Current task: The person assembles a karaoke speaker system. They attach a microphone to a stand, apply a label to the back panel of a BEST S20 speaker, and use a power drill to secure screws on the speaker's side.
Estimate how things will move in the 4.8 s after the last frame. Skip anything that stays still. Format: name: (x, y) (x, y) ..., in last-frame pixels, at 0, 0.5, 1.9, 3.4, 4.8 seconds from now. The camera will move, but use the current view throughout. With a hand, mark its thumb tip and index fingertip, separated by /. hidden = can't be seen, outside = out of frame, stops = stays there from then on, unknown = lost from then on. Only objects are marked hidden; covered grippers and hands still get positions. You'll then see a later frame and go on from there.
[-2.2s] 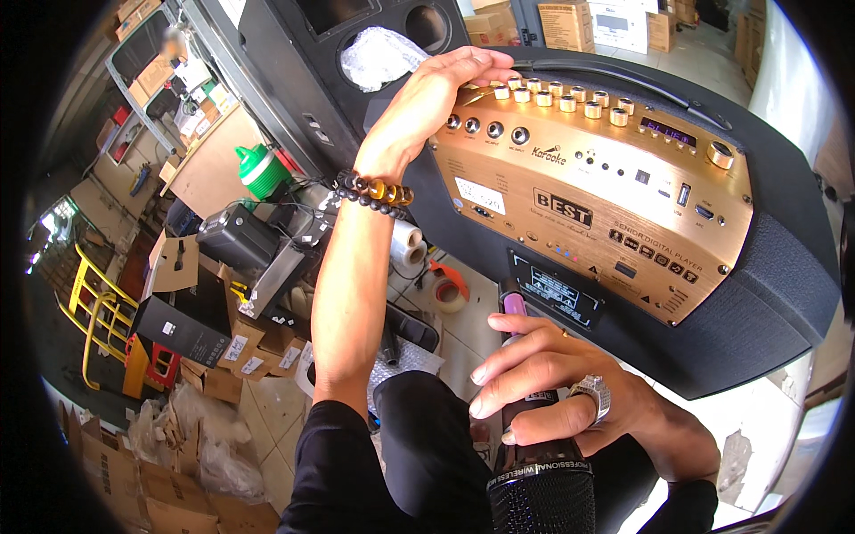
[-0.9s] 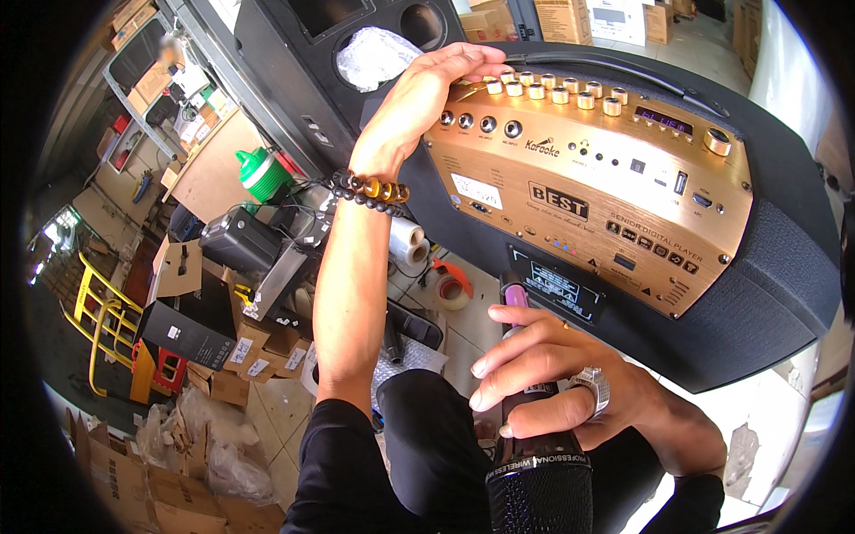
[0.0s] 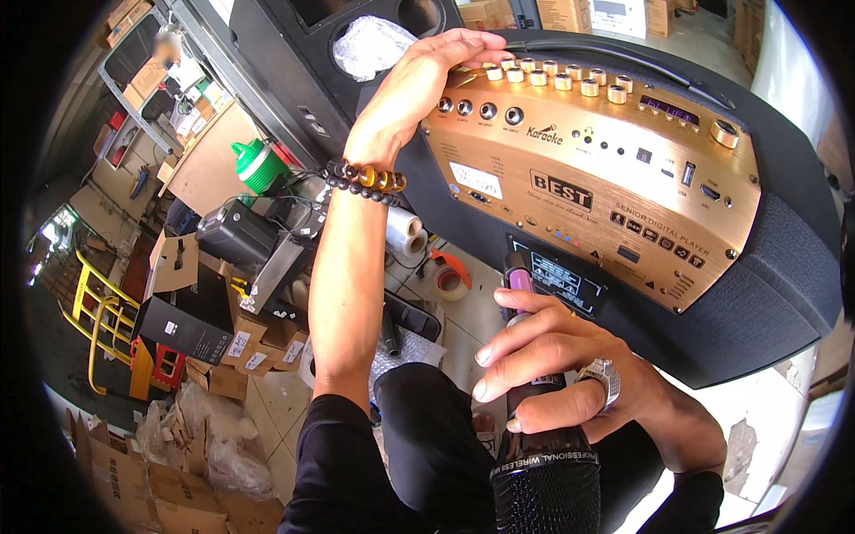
black wireless microphone with purple band: (537, 405) (536, 405) (533, 413) (545, 451) hidden
black karaoke speaker with gold panel: (607, 198) (607, 198) (607, 199) (605, 197) (715, 264)
left hand: (472, 42)/(499, 45) (474, 40)/(501, 43) (476, 42)/(501, 44) (605, 43)/(584, 27) (800, 208)/(775, 153)
right hand: (528, 439)/(500, 435) (534, 439)/(502, 435) (527, 468)/(512, 443) (538, 470)/(494, 455) unknown

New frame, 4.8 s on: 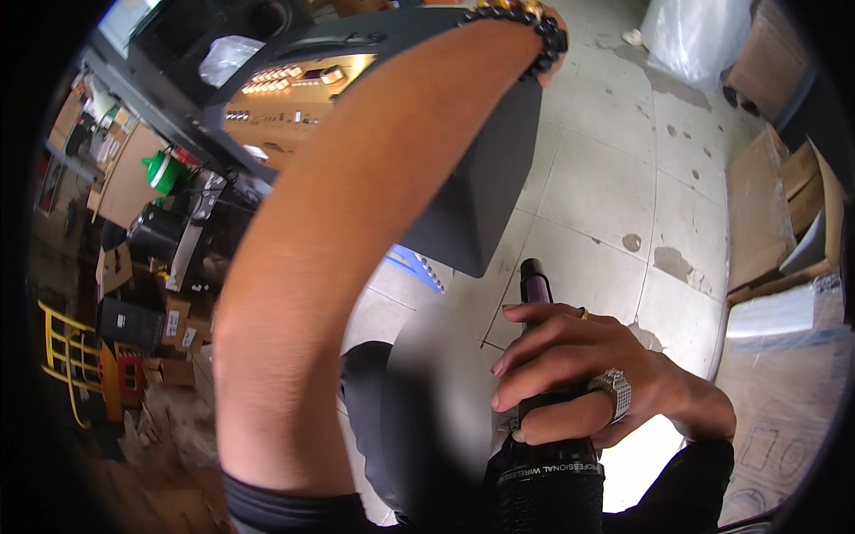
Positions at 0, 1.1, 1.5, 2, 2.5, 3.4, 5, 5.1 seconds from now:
black wireless microphone with purple band: (545, 414) (612, 389) (614, 331) (604, 319) (593, 326) stops
black karaoke speaker with gold panel: (434, 154) (480, 207) (532, 179) (546, 177) stops
left hand: (537, 76)/(512, 41) (582, 99)/(507, 116) (575, 95)/(505, 125) (590, 93)/(508, 134) (583, 86)/(509, 130) (593, 87)/(511, 131) stops
right hand: (543, 435)/(508, 434) (614, 417)/(619, 408) (609, 367)/(628, 334) (605, 354)/(613, 328) (598, 358)/(596, 338) (599, 355)/(593, 344) (602, 358)/(598, 341) (602, 357)/(599, 339)

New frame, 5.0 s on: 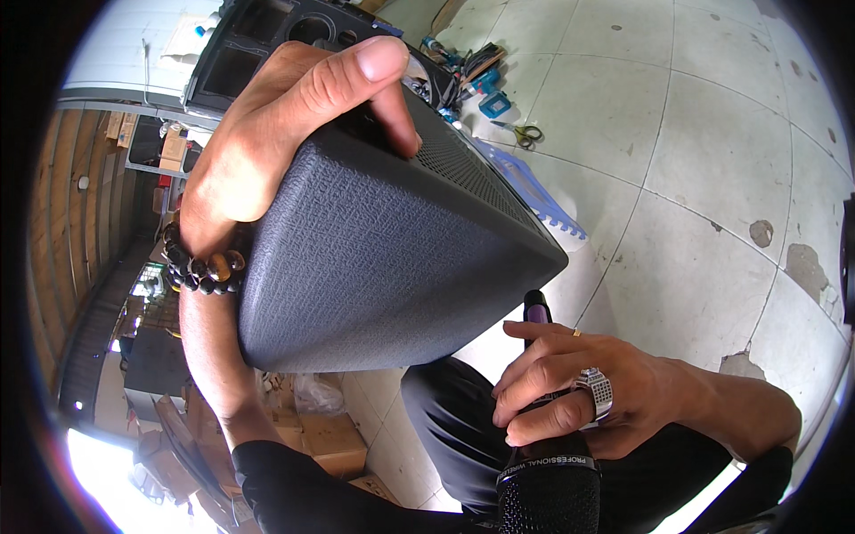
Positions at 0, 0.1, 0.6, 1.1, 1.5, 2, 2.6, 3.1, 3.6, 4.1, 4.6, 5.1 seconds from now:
black wireless microphone with purple band: (544, 421) (544, 421) (542, 421) (540, 423) (540, 426) (542, 423) (542, 424) (542, 424) (551, 427) (529, 455) (453, 417) (381, 354)
black karaoke speaker with gold panel: (390, 238) (389, 238) (389, 238) (388, 239) (388, 236) (387, 235) (388, 236) (387, 237) (395, 233) (399, 166) stops
left hand: (387, 36)/(391, 149) (382, 35)/(389, 148) (385, 34)/(392, 148) (388, 64)/(375, 141) (403, 71)/(365, 132) (410, 71)/(366, 133) (406, 74)/(366, 133) (407, 69)/(364, 137) (422, 76)/(368, 125) (337, 202)/(300, 207) (368, 471)/(372, 425) (351, 349)/(376, 330)
right hand: (544, 464)/(508, 453) (543, 464)/(508, 452) (537, 460)/(498, 448) (534, 461)/(494, 449) (535, 463)/(496, 453) (533, 463)/(500, 450) (534, 468)/(502, 449) (534, 465)/(502, 449) (549, 462)/(506, 440) (555, 467)/(507, 435) (458, 460)/(442, 423) (437, 413)/(418, 355)

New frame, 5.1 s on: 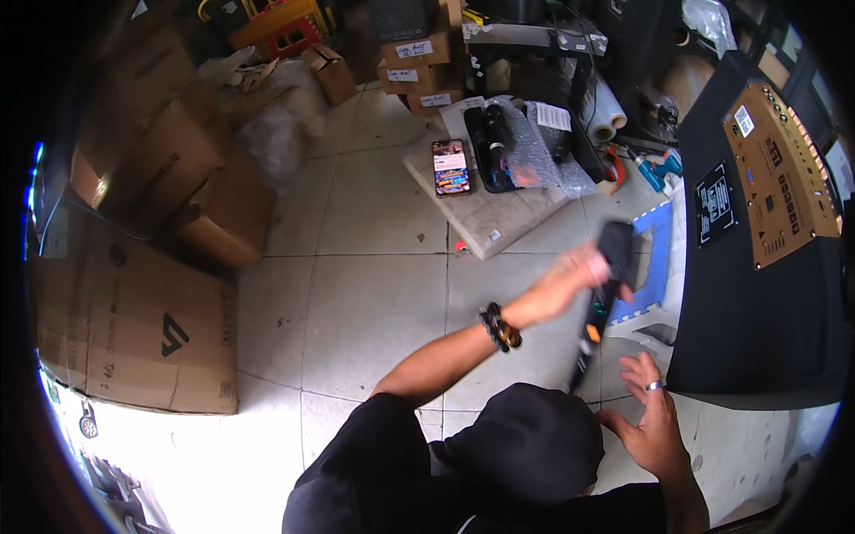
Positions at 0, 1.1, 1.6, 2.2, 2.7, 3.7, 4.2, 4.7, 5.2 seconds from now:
black wireless microphone with purple band: (601, 300) (531, 150) stops
left hand: (598, 261)/(618, 271) (596, 294)/(590, 273) unknown
right hand: (599, 421)/(641, 354) (702, 489)/(720, 456) unknown

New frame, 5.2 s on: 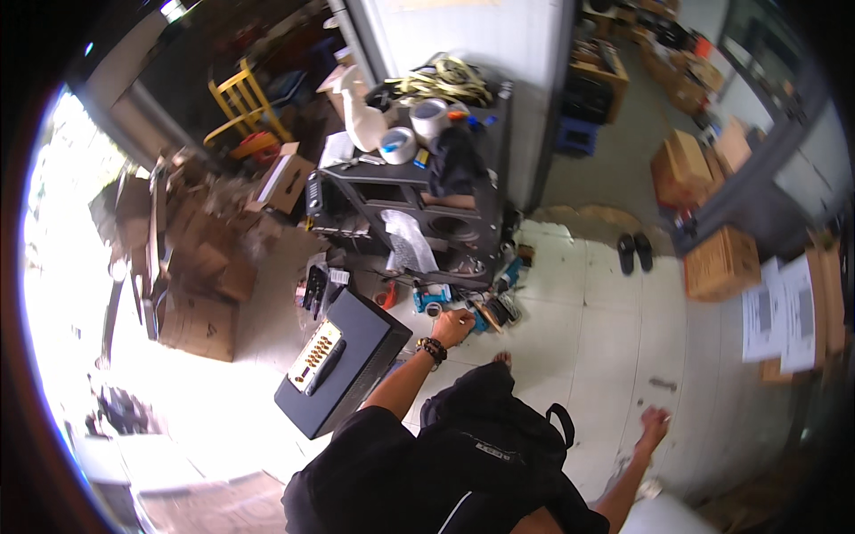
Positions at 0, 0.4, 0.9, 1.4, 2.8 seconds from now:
left hand: (471, 319)/(470, 314) (395, 174)/(376, 164) (384, 156)/(373, 151) (387, 302)/(364, 304) (437, 380)/(434, 374)
right hand: (654, 408)/(655, 408) (603, 382)/(605, 380) (629, 263)/(630, 258) (607, 287)/(608, 281) (445, 317)/(443, 316)

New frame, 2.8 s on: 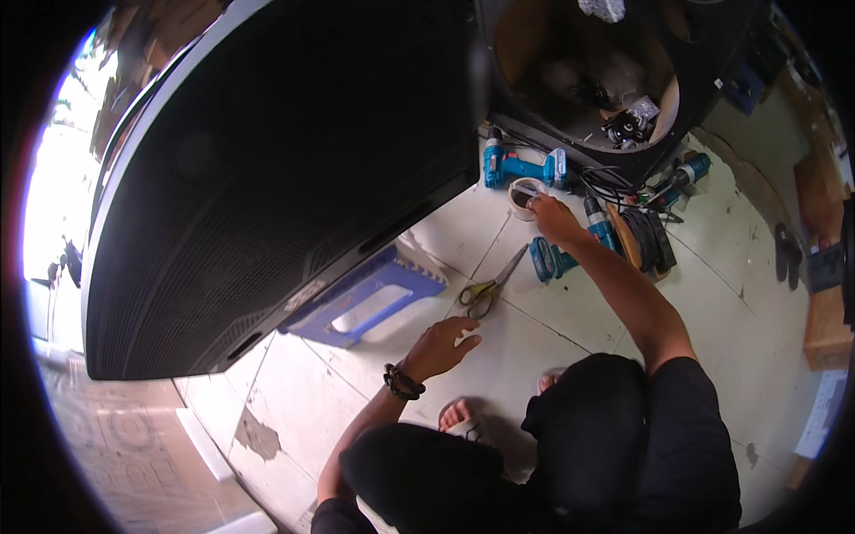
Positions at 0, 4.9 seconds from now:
small roll of clear tape: (526, 198) (475, 338)
small thin metal tool: (528, 192) (459, 190)
right hand: (534, 215)/(530, 213) (464, 188)/(452, 211)

